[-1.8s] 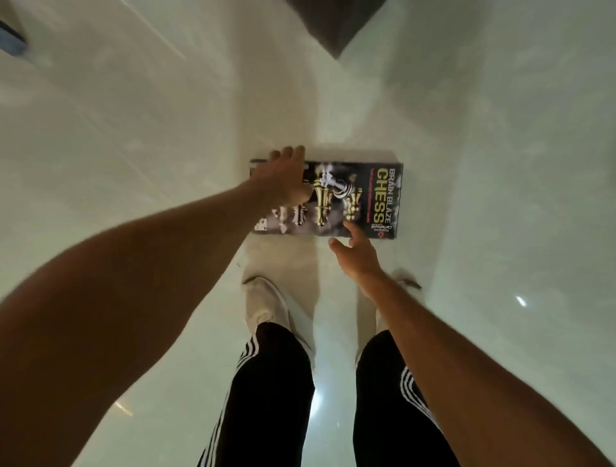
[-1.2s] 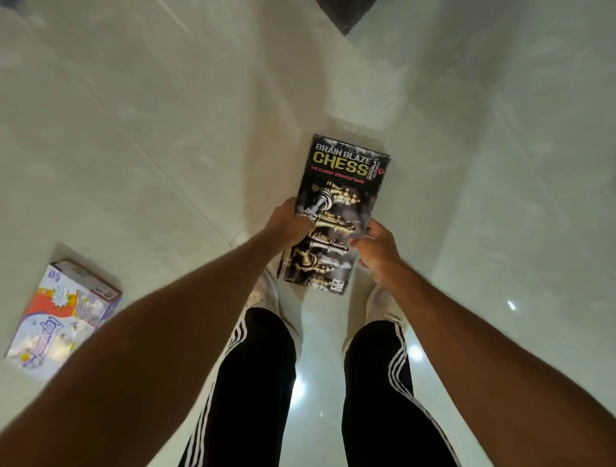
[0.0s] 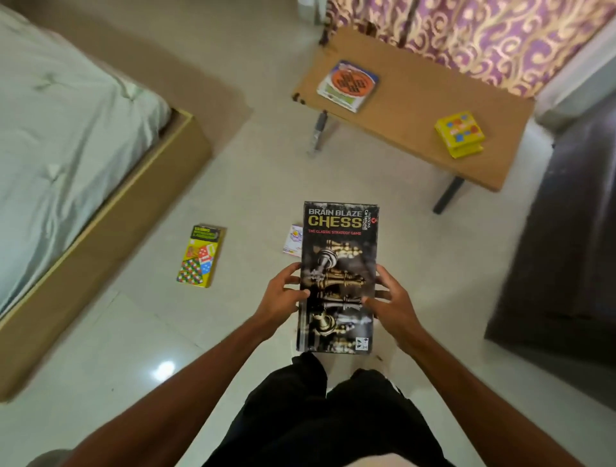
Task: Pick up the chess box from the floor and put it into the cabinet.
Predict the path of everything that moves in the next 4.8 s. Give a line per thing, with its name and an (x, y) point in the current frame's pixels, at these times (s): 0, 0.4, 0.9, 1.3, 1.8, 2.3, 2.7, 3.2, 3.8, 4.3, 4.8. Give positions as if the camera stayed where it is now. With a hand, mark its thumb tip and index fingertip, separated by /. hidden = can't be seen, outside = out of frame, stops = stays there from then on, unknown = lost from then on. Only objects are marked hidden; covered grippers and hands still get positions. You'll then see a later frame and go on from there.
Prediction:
black chess box: (338, 274) (244, 191) (180, 74) (162, 7) outside outside outside outside outside outside outside
left hand: (306, 296)/(309, 266) (207, 207)/(198, 178) (134, 64)/(124, 43) outside outside outside outside outside outside outside outside
right hand: (358, 293)/(369, 264) (258, 190)/(264, 160) (183, 48)/(179, 21) outside outside outside outside outside outside outside outside

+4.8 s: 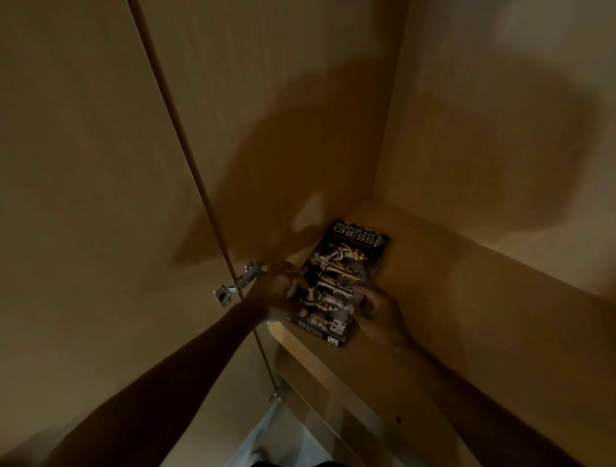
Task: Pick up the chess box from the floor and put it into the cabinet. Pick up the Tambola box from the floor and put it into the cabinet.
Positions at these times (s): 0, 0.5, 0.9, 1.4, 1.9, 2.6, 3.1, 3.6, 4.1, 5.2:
black chess box: (337, 276) (338, 255) (329, 262) stops
left hand: (306, 311)/(307, 286) (281, 296)/(300, 274) (264, 346)/(263, 327) outside unknown
right hand: (350, 309)/(350, 290) (325, 317)/(322, 295) (316, 335)/(309, 319) outside unknown

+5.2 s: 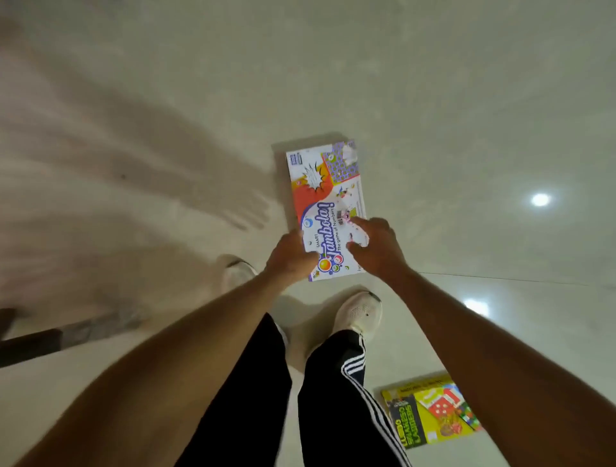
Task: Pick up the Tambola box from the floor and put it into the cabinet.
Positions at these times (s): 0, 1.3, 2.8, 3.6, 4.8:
white Tambola box: (328, 210) hidden outside outside outside

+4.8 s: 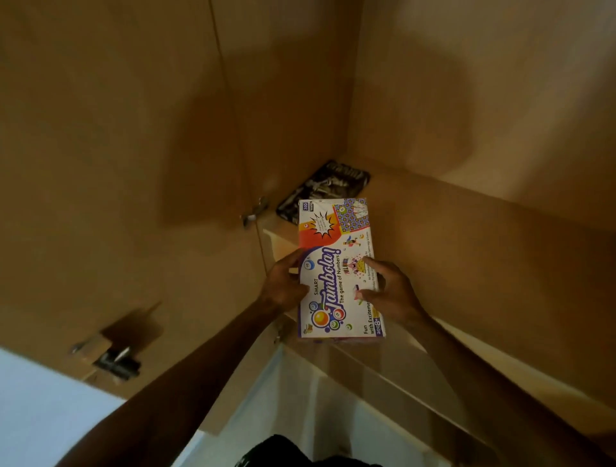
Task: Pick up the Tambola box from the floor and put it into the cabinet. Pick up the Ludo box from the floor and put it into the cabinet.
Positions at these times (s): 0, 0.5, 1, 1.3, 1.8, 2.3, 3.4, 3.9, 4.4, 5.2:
white Tambola box: (338, 267) (333, 219) (327, 198) (326, 194) (311, 198) (311, 198) hidden hidden hidden hidden
left hand: (305, 292)/(311, 254) (316, 244)/(319, 206) (287, 212)/(295, 201) (288, 215)/(296, 195) (274, 276)/(269, 259) outside unknown
right hand: (358, 297)/(366, 260) (348, 218)/(348, 209) (327, 223)/(332, 205) (327, 218)/(330, 200) (313, 255)/(311, 241) outside unknown

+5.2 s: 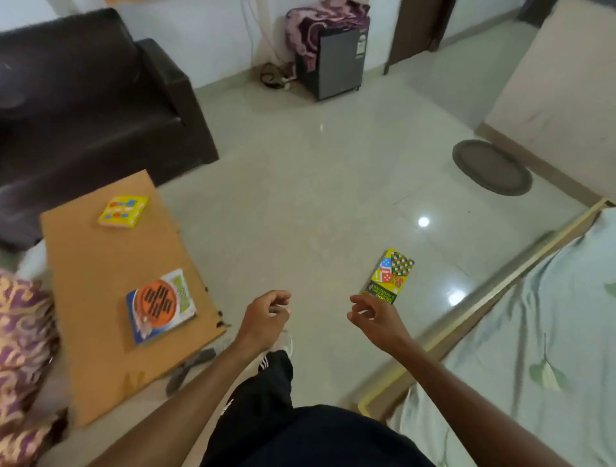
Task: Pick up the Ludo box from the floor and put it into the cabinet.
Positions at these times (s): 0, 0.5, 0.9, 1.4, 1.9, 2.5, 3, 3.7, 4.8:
yellow Ludo box: (389, 276) (389, 276) (389, 276) (392, 276) (385, 276) (389, 273) (395, 244) (355, 331) outside
left hand: (284, 310)/(292, 296) (369, 199)/(376, 197) (423, 210)/(426, 215) (401, 260)/(408, 268) (390, 260)/(394, 261) (390, 258)/(401, 261) (404, 214)/(421, 228) (376, 288)/(397, 317) outside
right hand: (350, 315)/(350, 303) (404, 229)/(411, 228) (415, 236)/(421, 241) (377, 264)/(380, 274) (383, 277)/(390, 281) (380, 271)/(385, 279) (386, 240)/(391, 250) (335, 321)/(339, 340) outside

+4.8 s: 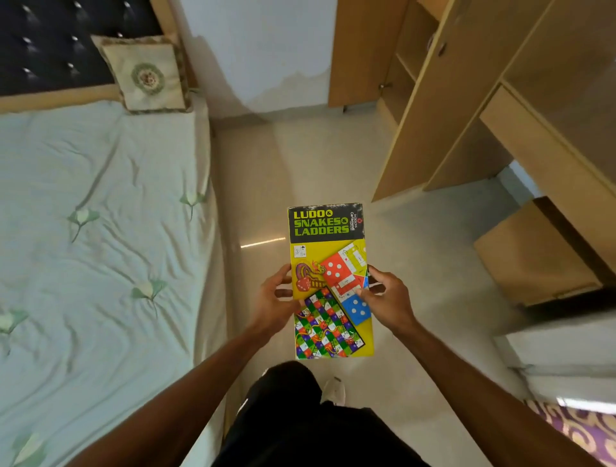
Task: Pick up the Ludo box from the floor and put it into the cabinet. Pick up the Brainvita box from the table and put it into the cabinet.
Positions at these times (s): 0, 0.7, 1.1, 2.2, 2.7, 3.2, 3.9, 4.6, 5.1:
yellow Ludo box: (329, 280) (296, 86) (313, 26) outside outside outside outside outside hidden
left hand: (309, 296)/(300, 266) (284, 106)/(276, 88) (302, 46)/(295, 33) outside outside outside outside outside (301, 2)/outside
right hand: (358, 288)/(361, 272) (318, 109)/(322, 97) (330, 52)/(332, 44) outside outside outside outside outside outside

